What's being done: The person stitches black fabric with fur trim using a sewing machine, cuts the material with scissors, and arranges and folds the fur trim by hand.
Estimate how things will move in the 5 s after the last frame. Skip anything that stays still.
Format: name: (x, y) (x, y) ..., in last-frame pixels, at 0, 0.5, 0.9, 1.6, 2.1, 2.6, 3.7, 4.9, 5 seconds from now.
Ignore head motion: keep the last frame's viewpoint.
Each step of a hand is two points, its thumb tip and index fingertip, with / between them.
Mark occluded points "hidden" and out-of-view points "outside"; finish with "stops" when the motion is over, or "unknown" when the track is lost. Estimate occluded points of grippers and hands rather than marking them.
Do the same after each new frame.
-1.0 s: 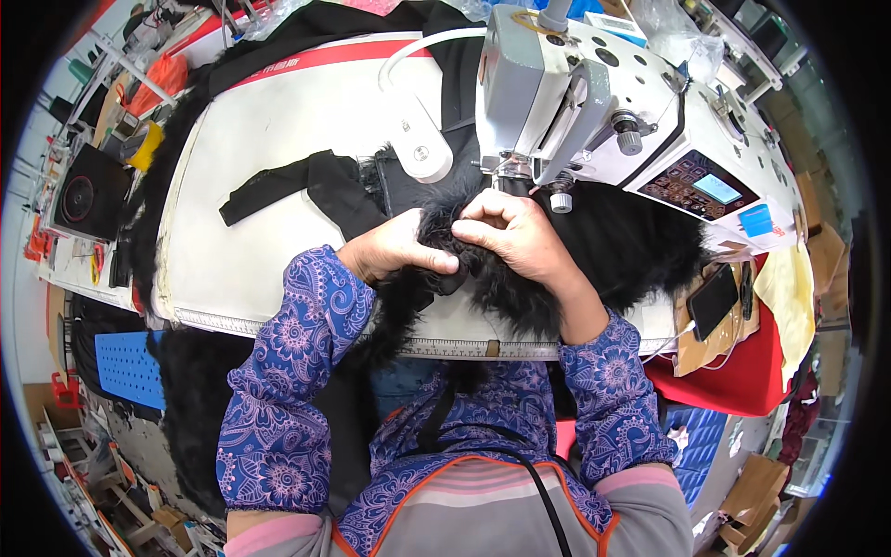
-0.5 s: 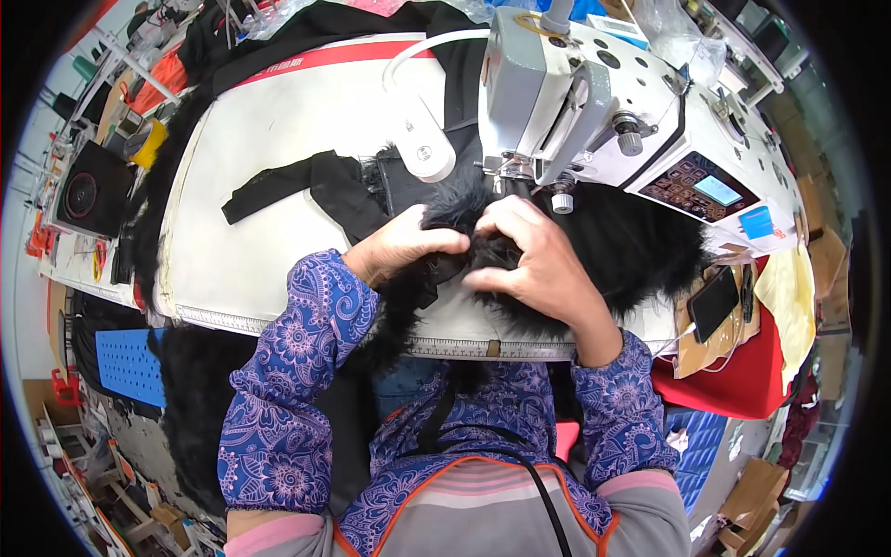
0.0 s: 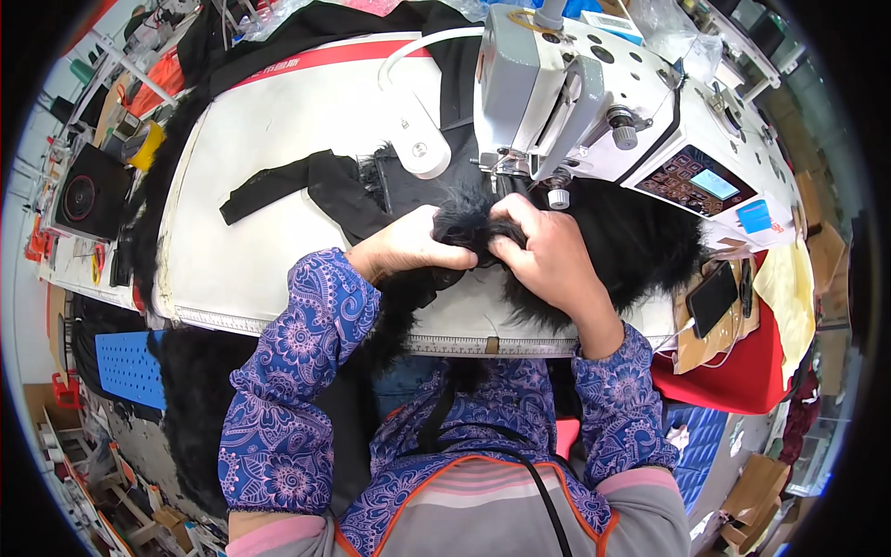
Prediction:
black fabric garment with fur trim: (484, 237) (488, 229) (483, 222) (487, 223) (484, 224) (474, 215) stops
left hand: (479, 259)/(483, 240) (471, 232)/(479, 222) (472, 236)/(480, 219) (471, 227)/(476, 208) (473, 233)/(475, 207) (449, 248)/(455, 232) (458, 219)/(451, 242) (453, 224)/(460, 235) (455, 218)/(459, 227)
right hand: (493, 239)/(498, 228) (496, 267)/(498, 255) (492, 246)/(494, 235) (489, 265)/(494, 259) (483, 259)/(493, 244) (472, 244)/(477, 242) (470, 238)/(485, 240) (480, 244)/(484, 232) (479, 244)/(483, 234)

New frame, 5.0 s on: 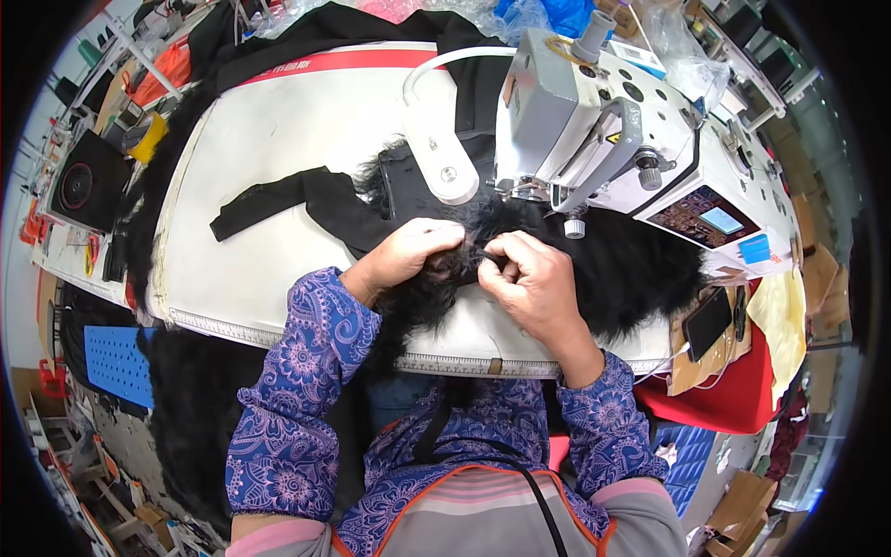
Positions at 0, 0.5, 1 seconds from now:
left hand: (466, 237)/(468, 247) (459, 231)/(461, 249) (463, 257)/(471, 256)

